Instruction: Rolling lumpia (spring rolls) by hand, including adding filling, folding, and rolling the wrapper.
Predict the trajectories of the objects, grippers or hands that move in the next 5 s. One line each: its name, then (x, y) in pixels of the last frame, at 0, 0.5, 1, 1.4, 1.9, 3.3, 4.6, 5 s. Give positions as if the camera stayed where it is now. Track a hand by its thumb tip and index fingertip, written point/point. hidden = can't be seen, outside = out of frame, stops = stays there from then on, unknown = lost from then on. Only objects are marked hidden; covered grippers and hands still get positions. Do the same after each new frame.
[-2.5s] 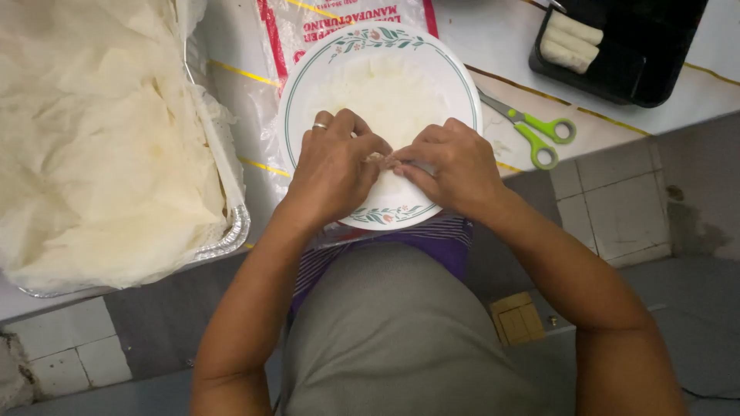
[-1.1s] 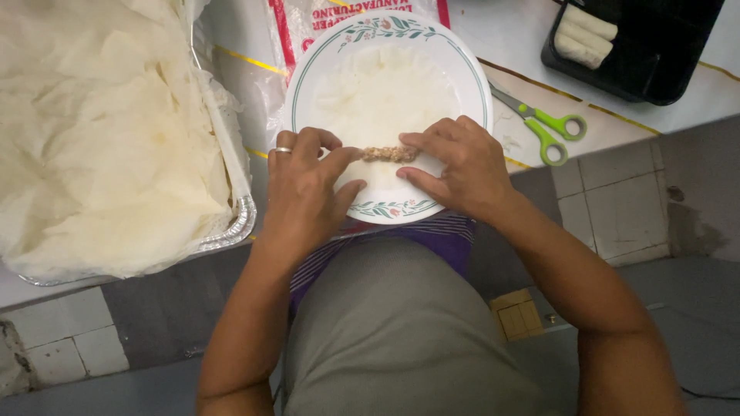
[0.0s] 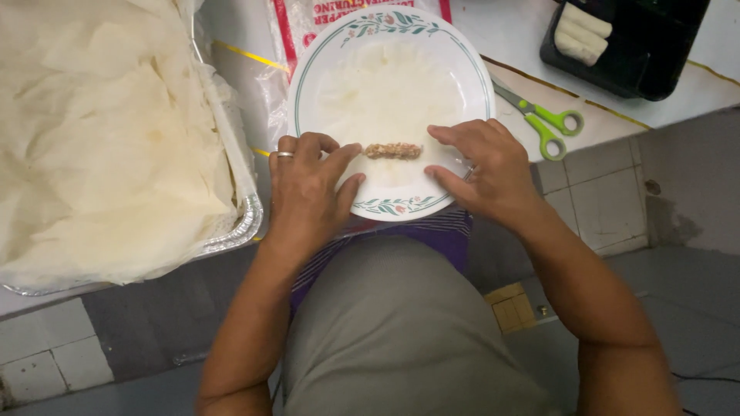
left hand: (358, 176)/(356, 150) (358, 173)/(359, 151) (357, 174)/(354, 151) (354, 174)/(355, 152) (356, 175)/(356, 152) (356, 165)/(354, 143) (349, 164)/(352, 145) (376, 190)/(378, 168)
right hand: (430, 165)/(429, 128) (415, 158)/(413, 142) (402, 158)/(403, 137) (379, 155)/(377, 143) (450, 136)/(448, 104) (462, 145)/(465, 110) (412, 174)/(409, 168) (410, 172)/(406, 166)

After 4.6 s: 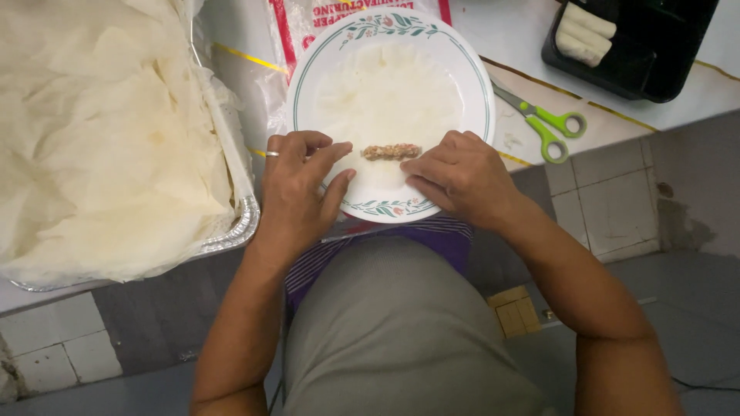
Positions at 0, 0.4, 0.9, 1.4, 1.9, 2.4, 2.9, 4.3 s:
left hand: (346, 165)/(348, 146) (373, 191)/(374, 170) (364, 173)/(369, 173) (367, 157)/(375, 155) (364, 145)/(375, 134) (365, 142)/(374, 127) (363, 139)/(369, 122) (382, 143)/(387, 144)
right hand: (409, 175)/(406, 169) (407, 174)/(404, 168) (402, 183)/(402, 167) (418, 162)/(413, 159) (419, 141)/(417, 132) (406, 161)/(399, 149) (401, 151)/(392, 139) (402, 151)/(400, 137)

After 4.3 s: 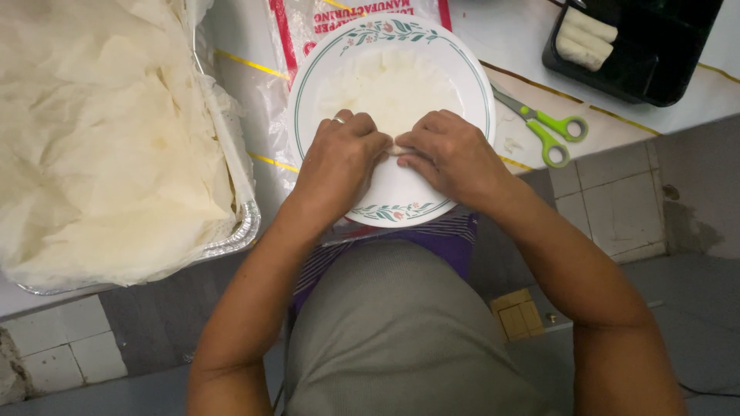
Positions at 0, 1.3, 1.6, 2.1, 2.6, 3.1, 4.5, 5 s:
left hand: (382, 147)/(387, 147) (372, 149)/(379, 149) (375, 146)/(380, 147) (375, 152)/(379, 149) (376, 153)/(378, 147) (369, 164)/(381, 137) (393, 157)/(386, 145) (392, 151)/(395, 134)
right hand: (402, 155)/(400, 141) (401, 153)/(399, 137) (397, 150)/(393, 144) (476, 77)/(498, 79) (533, 22)/outside (417, 161)/(411, 136) unknown

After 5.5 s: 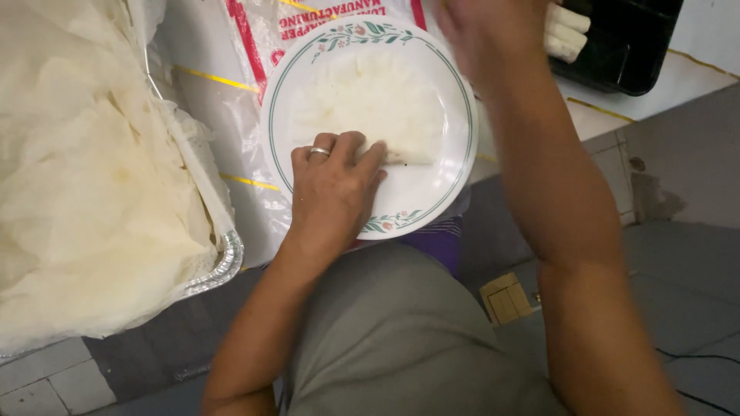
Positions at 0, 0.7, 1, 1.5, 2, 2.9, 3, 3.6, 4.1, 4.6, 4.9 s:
right hand: outside (417, 163)/(414, 157) (429, 160)/(421, 154) (414, 118)/(421, 85) (411, 151)/(425, 79) (424, 157)/(422, 97) (423, 158)/(424, 101) (420, 147)/(421, 97) (422, 166)/(424, 107) (416, 164)/(421, 108) (411, 170)/(422, 107)

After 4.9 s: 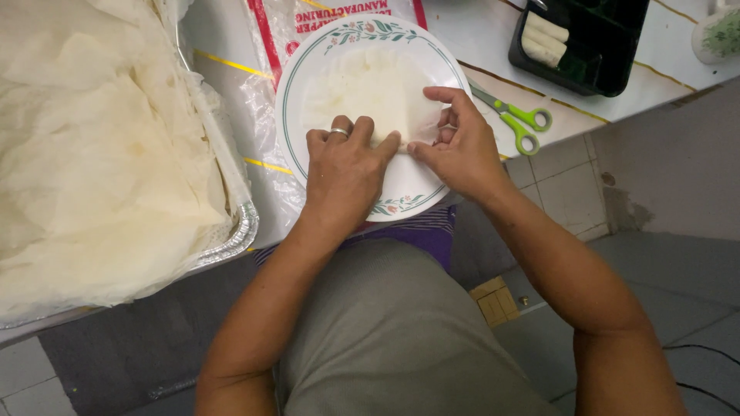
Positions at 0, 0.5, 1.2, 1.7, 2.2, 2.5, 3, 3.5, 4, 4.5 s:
left hand: (379, 149)/(395, 140) (380, 148)/(397, 141) (384, 151)/(380, 107) (388, 150)/(393, 134) (389, 154)/(393, 133) (390, 150)/(400, 131) (393, 155)/(400, 140) (392, 159)/(399, 141) (391, 159)/(396, 135) (345, 155)/(352, 126)
right hand: (416, 150)/(428, 92) (411, 147)/(436, 89) (400, 156)/(396, 133) (418, 129)/(396, 122) (399, 113)/(403, 87) (398, 114)/(393, 87) (396, 107)/(390, 61) (405, 120)/(398, 85) (398, 154)/(394, 141) (391, 151)/(387, 136)

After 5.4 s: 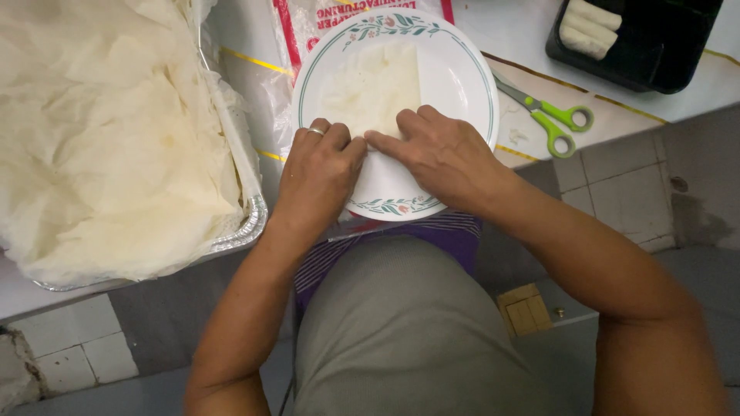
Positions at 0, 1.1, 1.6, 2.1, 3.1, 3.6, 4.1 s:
left hand: (357, 148)/(360, 145) outside unknown
right hand: (397, 142)/(372, 133) (405, 143)/(388, 127) (404, 140)/(388, 120) (411, 147)/(388, 130) (395, 152)/(386, 137) (397, 150)/(377, 138) (396, 150)/(375, 139)

